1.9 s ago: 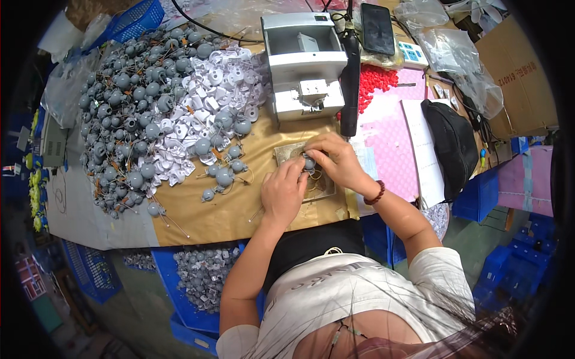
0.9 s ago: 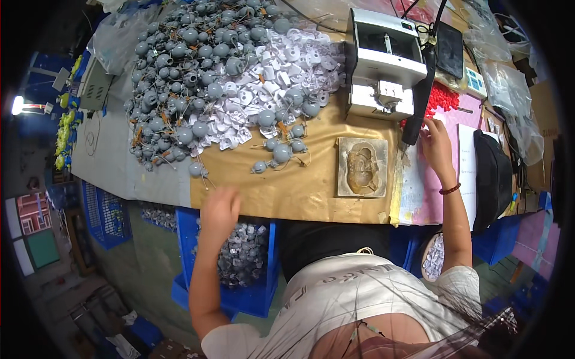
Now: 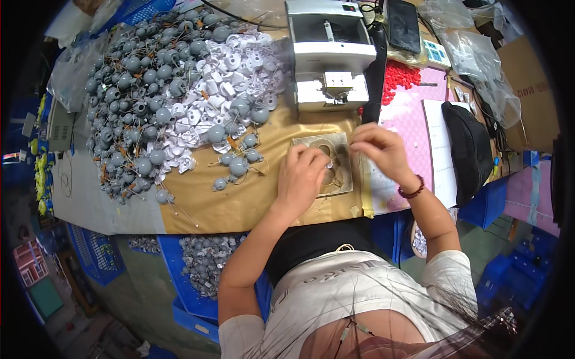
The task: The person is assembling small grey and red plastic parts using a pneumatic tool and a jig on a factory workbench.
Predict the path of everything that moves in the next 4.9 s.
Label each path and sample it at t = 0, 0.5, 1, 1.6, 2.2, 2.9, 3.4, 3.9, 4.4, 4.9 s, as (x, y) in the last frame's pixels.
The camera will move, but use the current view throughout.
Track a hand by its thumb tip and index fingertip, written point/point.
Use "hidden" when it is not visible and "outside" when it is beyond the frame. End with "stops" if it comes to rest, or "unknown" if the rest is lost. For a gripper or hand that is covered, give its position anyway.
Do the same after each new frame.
black electric screwdriver: (376, 76) (376, 76) (376, 76) (376, 76) (376, 76) (376, 76) (376, 76) (376, 76) (449, 84) (352, 38)
grey ball part with strings: (241, 106) (241, 106) (297, 152) (313, 200) (311, 191) (352, 135) (326, 152) stops
left hand: (325, 175)/(327, 164) (222, 137)/(232, 121) (287, 148)/(286, 143) (322, 200)/(319, 189) (312, 193)/(311, 180) (316, 185)/(323, 163) (318, 182)/(320, 168) (322, 168)/(323, 151) stops
right hand: (355, 146)/(354, 138) (330, 173)/(325, 164) (308, 162)/(299, 137) (334, 176)/(327, 167) (343, 177)/(325, 161) (350, 147)/(347, 131) (328, 159)/(331, 145) (343, 134)/(356, 105) (394, 76)/(428, 44) (320, 57)/(331, 32)

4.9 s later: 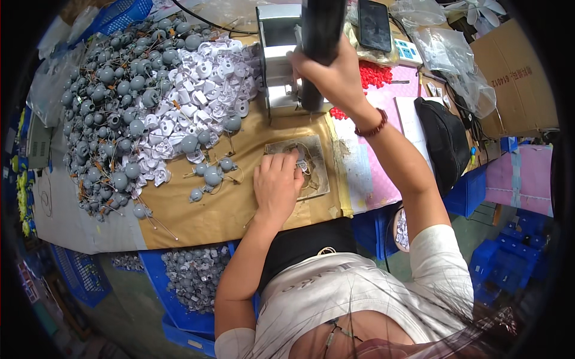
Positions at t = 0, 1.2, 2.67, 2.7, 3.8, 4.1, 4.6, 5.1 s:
black electric screwdriver: (321, 40) (353, 149) (351, 83) stops
white plastic shell: hidden hidden hidden hidden (178, 172) (198, 208) (295, 179) (294, 165)
left hand: (297, 172)/(296, 155) (297, 174)/(296, 156) (297, 171)/(296, 157) (297, 172)/(295, 157) (181, 184)/(176, 174) (203, 224)/(202, 208) (293, 190)/(292, 172) (245, 182)/(244, 166)
right hand: (289, 60)/(300, 35) (299, 171)/(300, 140) (306, 119)/(296, 126) (307, 119)/(296, 126) (355, 117)/(356, 109) (355, 116)/(353, 108) (360, 112)/(363, 108) (304, 174)/(303, 168)

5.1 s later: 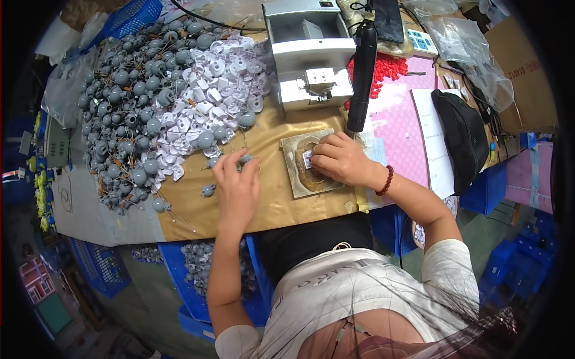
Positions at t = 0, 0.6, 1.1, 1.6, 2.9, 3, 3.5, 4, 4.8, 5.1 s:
black electric screwdriver: (362, 76) (362, 76) (362, 76) (362, 76) (362, 76) (362, 76) (362, 76) (429, 72) (350, 78) (354, 100)
grey ball part with strings: (233, 167) (291, 201) (301, 190) (300, 177) (316, 152) (315, 152) (313, 152) (313, 154) hidden hidden
left hand: (260, 177)/(259, 161) (282, 184)/(275, 174) (313, 193)/(302, 175) (309, 182)/(298, 163) (304, 179)/(309, 166) (304, 180)/(309, 166) (312, 165)/(309, 149) stops
right hand: (318, 168)/(317, 162) (298, 179)/(285, 163) (328, 178)/(316, 168) (325, 175)/(311, 162) (320, 162)/(312, 142) (319, 162)/(311, 141) (334, 123)/(347, 90) (367, 65)/(390, 34) (308, 115)/(310, 74) (309, 131)/(310, 97)

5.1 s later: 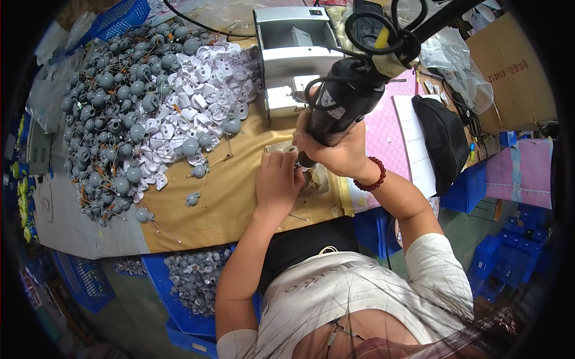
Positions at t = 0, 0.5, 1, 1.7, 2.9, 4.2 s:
black electric screwdriver: (341, 106) (352, 147) (356, 78) (341, 78) stops
left hand: (296, 172)/(294, 155) (296, 173)/(295, 157) (296, 171)/(290, 153) (297, 174)/(292, 161) (199, 267)/(192, 263) (297, 176)/(300, 165)
right hand: (298, 137)/(300, 103) (300, 167)/(301, 141) (321, 109)/(330, 86) (302, 150)/(302, 147) (348, 119)/(342, 119) (362, 115)/(358, 108)

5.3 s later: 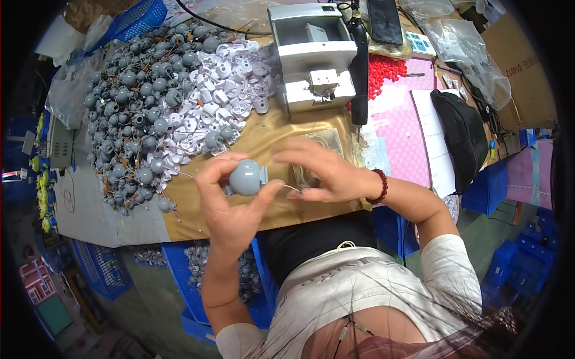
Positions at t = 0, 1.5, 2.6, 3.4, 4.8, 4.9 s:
black electric screwdriver: (358, 72) (358, 72) (358, 72) (358, 72) (336, 25) (342, 41)
grey ball part with strings: (246, 177) (306, 186) (353, 146) (321, 149) stops
left hand: (274, 181)/(234, 163) (315, 184)/(309, 179) (313, 178)/(316, 159) (314, 178)/(315, 163) (318, 165)/(315, 148) (317, 164)/(315, 148)
right hand: (297, 187)/(282, 158) (333, 168)/(318, 157) (352, 158)/(341, 146) (324, 158)/(316, 141) (305, 44)/(316, 23) (309, 68)/(315, 35)

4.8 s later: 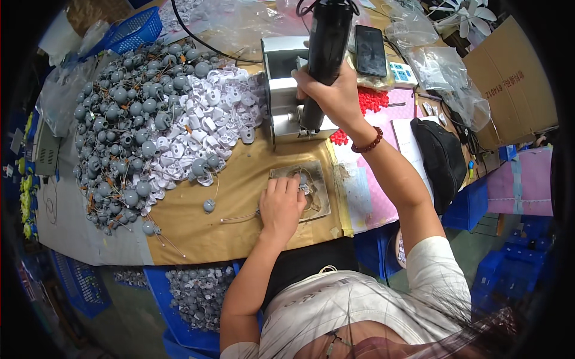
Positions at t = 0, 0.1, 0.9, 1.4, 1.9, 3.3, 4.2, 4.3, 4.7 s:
black electric screwdriver: (324, 61) (329, 78) (359, 159) (357, 182) (357, 104) (345, 105) stops
white plastic shell: hidden hidden hidden hidden hidden hidden (211, 219) (224, 218) (299, 190)
left hand: (300, 195)/(297, 179) (299, 195)/(297, 179) (298, 195)/(298, 178) (298, 195)/(299, 178) (300, 195)/(295, 178) (230, 290)/(227, 276) (211, 224)/(208, 215) (220, 223)/(218, 215) (296, 203)/(296, 190)
right hand: (293, 80)/(305, 59) (296, 104)/(304, 71) (303, 179)/(305, 150) (304, 196)/(306, 175) (351, 118)/(356, 102) (349, 147)/(346, 141) (362, 133)/(360, 126) (362, 134)/(360, 128) (330, 181)/(331, 174)

